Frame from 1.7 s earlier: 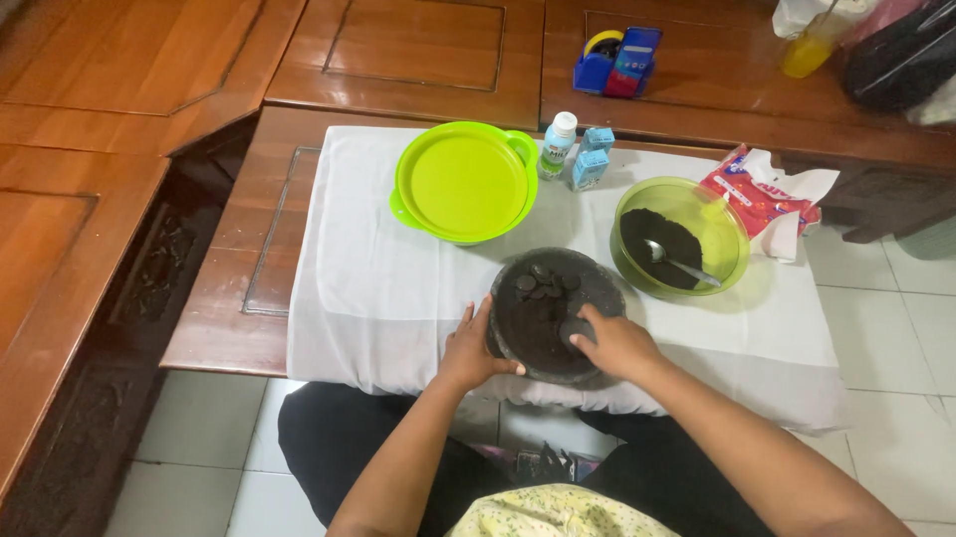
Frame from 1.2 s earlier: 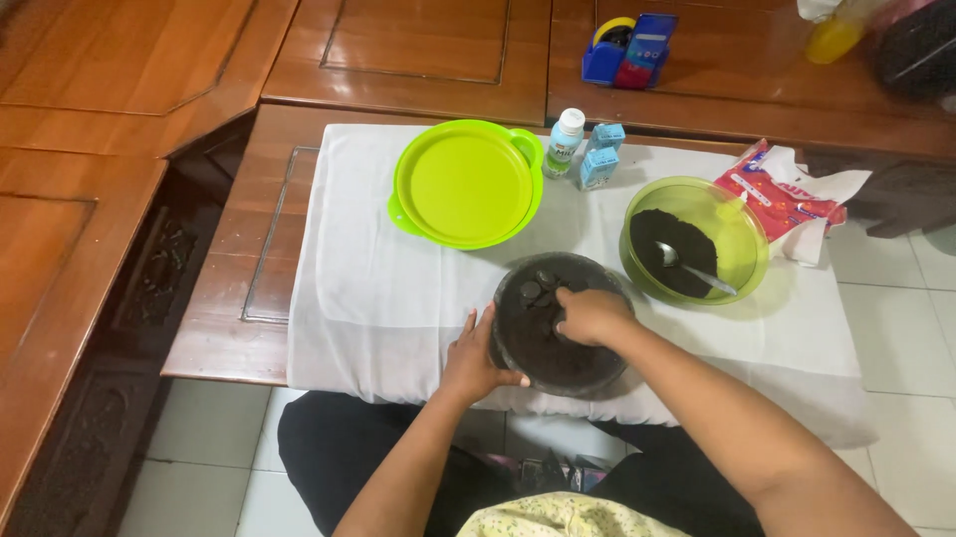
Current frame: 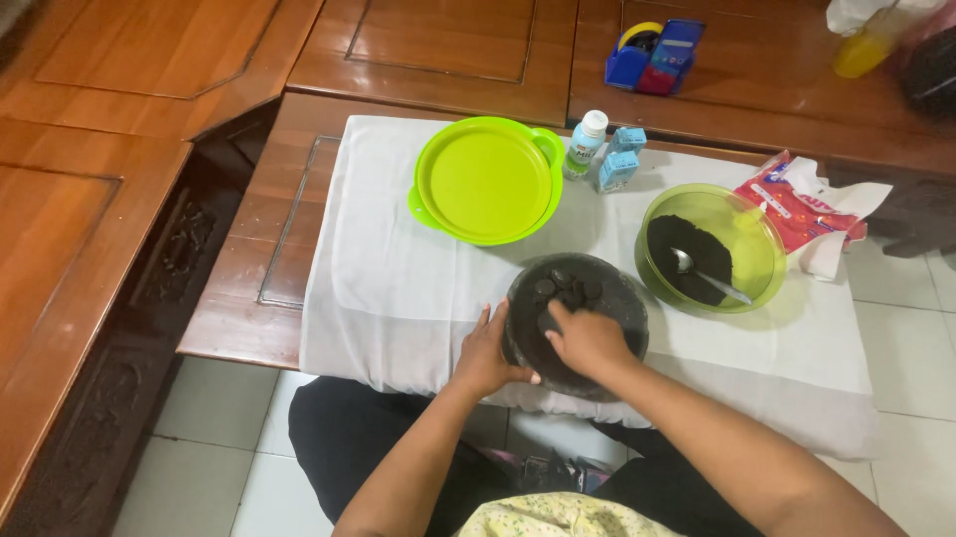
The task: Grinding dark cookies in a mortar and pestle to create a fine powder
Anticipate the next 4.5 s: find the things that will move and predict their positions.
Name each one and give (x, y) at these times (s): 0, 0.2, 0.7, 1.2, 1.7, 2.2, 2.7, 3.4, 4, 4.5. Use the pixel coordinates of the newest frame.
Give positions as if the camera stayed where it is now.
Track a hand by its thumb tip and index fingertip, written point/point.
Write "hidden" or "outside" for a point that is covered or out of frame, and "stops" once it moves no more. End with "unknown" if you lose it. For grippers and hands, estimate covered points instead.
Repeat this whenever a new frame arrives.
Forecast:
dark stone pestle: (551, 322) (555, 320) (543, 313) (597, 327) (584, 335) (564, 335) (544, 308) (545, 324) (543, 326) (562, 338)
right hand: (555, 336)/(558, 309) (560, 333)/(566, 310) (547, 322)/(551, 301) (599, 334)/(602, 313) (585, 343)/(594, 324) (561, 351)/(570, 329) (543, 311)/(549, 294) (549, 333)/(547, 313) (539, 331)/(546, 315) (567, 351)/(572, 323)

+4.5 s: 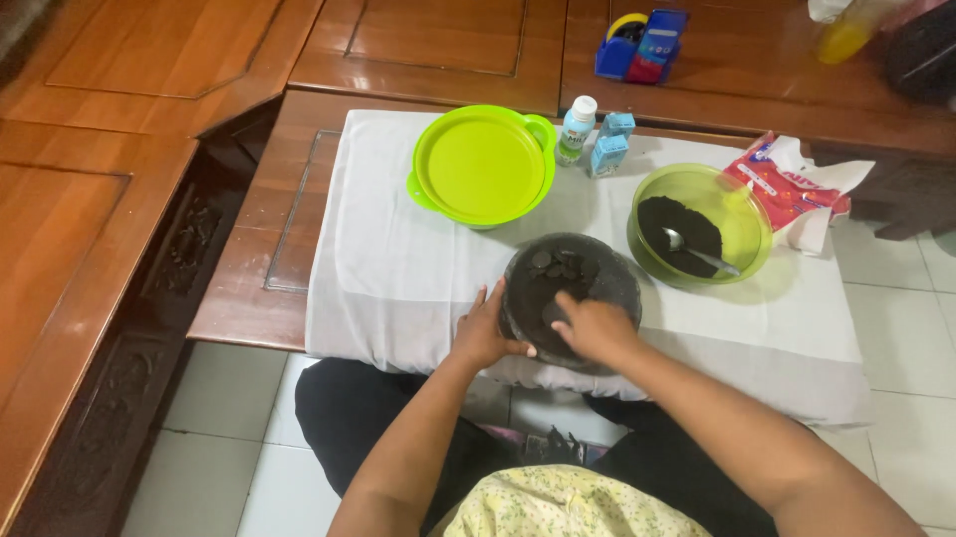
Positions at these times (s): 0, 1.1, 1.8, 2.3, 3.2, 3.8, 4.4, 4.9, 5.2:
dark stone pestle: (557, 315) (569, 324) (550, 310) (541, 313) (605, 307) (565, 305) (613, 289) (557, 312) (547, 300)
right hand: (561, 327)/(566, 300) (570, 336)/(582, 315) (551, 323)/(561, 300) (543, 318)/(542, 297) (604, 311)/(610, 296) (565, 312)/(574, 293) (612, 283)/(620, 275) (559, 325)/(565, 299) (552, 308)/(561, 290)

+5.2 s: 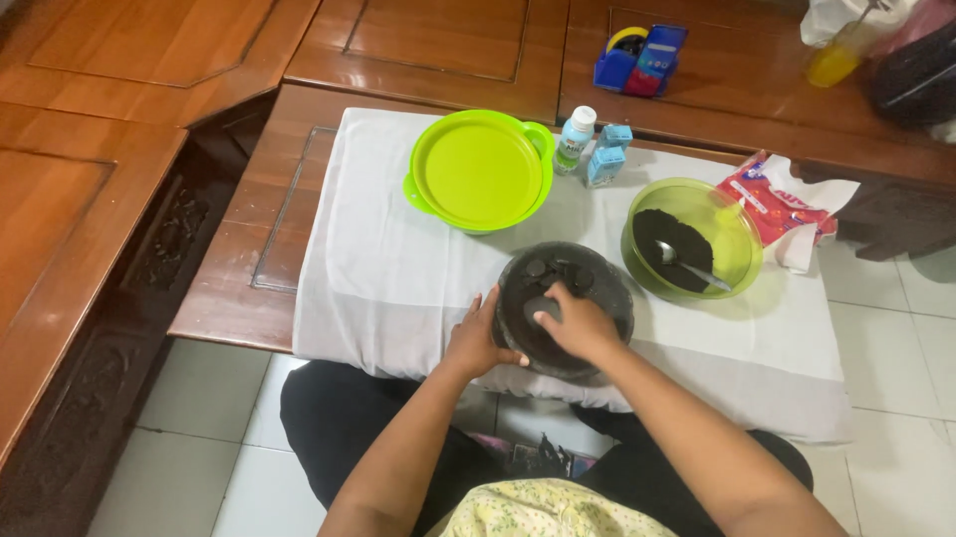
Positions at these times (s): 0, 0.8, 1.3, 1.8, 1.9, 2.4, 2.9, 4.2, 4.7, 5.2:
dark stone pestle: (542, 310) (527, 315) (535, 334) (563, 334) (556, 318) (524, 287) (534, 290) (595, 295) (565, 320) (558, 312)
right hand: (547, 319)/(557, 301) (530, 329)/(538, 305) (544, 342)/(536, 318) (564, 348)/(569, 323) (558, 330)/(566, 307) (525, 289)/(536, 277) (532, 293)/(542, 283) (587, 297)/(596, 282) (567, 331)/(570, 303) (554, 317)/(566, 301)

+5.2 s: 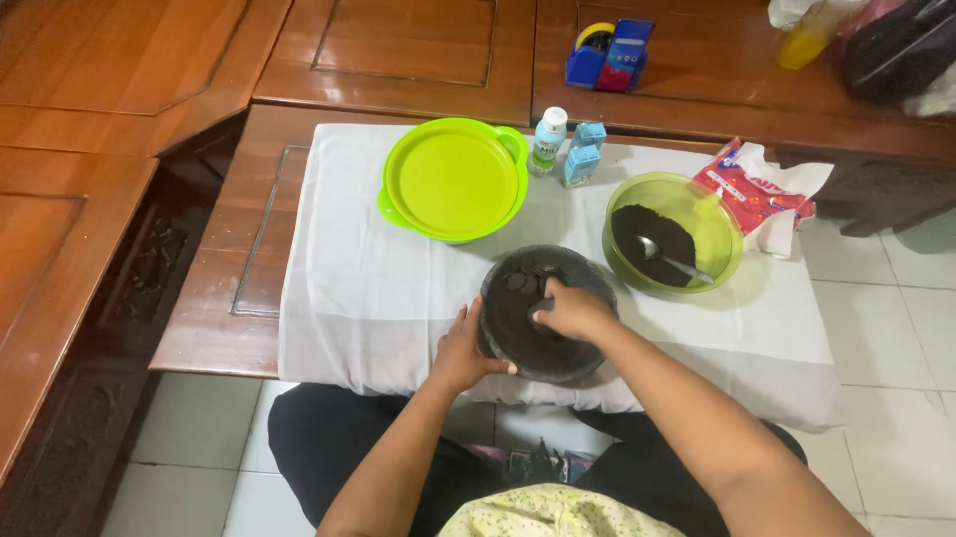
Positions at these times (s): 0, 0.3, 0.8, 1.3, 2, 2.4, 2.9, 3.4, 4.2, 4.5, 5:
dark stone pestle: (542, 313) (531, 316) (553, 336) (584, 294) (533, 321) (520, 307) (525, 306) (539, 332) (513, 315) (511, 325) (570, 302)
right hand: (538, 319)/(551, 302) (535, 331)/(540, 304) (555, 349)/(565, 324) (579, 289)/(592, 280) (539, 333)/(542, 307) (525, 319)/(532, 297) (526, 310)/(534, 294) (545, 342)/(545, 317) (514, 325)/(514, 302) (512, 330)/(511, 305) (568, 301)/(577, 293)

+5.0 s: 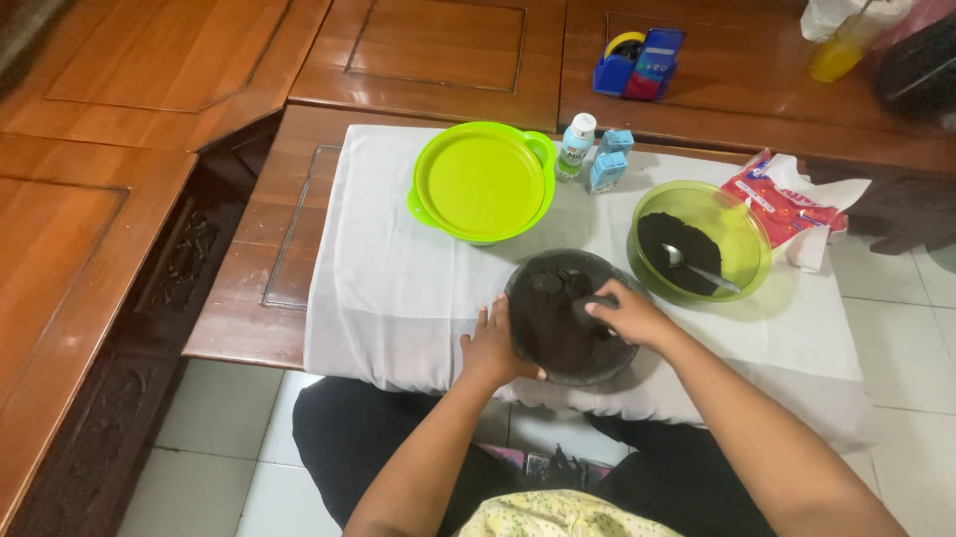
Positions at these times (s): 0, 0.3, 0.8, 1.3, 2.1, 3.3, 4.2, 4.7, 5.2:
dark stone pestle: (593, 310) (573, 324) (557, 326) (572, 258) (603, 327) (562, 335) (595, 328) (558, 319) (565, 320)
right hand: (591, 310)/(601, 302) (569, 326)/(585, 314) (561, 338)/(569, 316) (571, 255)/(582, 242) (596, 330)/(604, 314) (559, 344)/(564, 318) (590, 330)/(602, 315) (565, 326)/(567, 301) (566, 333)/(574, 311)

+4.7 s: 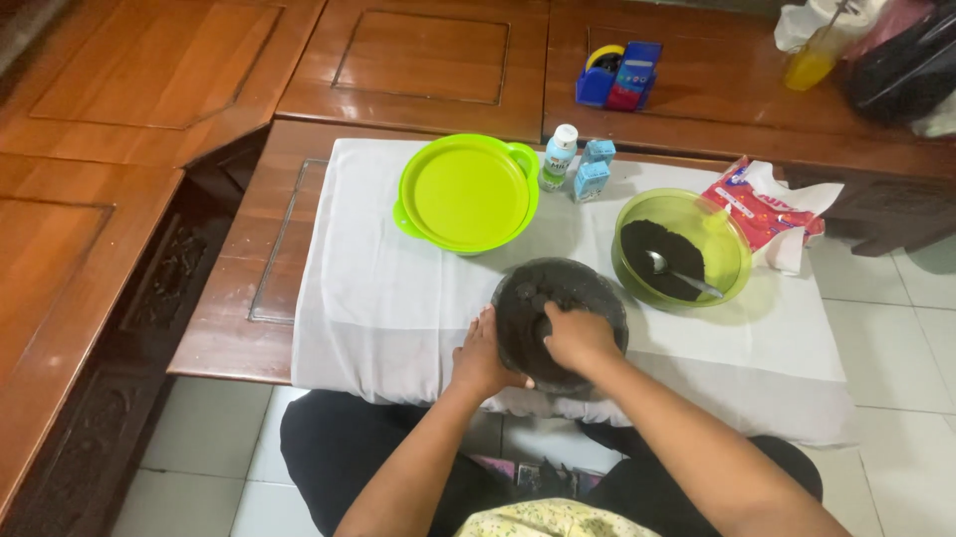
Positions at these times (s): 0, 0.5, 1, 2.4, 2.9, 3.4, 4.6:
dark stone pestle: (545, 328) (552, 329) (590, 316) (570, 347) (554, 340) (592, 324) (543, 320)
right hand: (553, 335)/(554, 310) (554, 342)/(561, 320) (587, 318)/(595, 307) (572, 360)/(577, 331) (554, 357)/(560, 332) (590, 322)/(601, 314) (541, 326)/(551, 309)

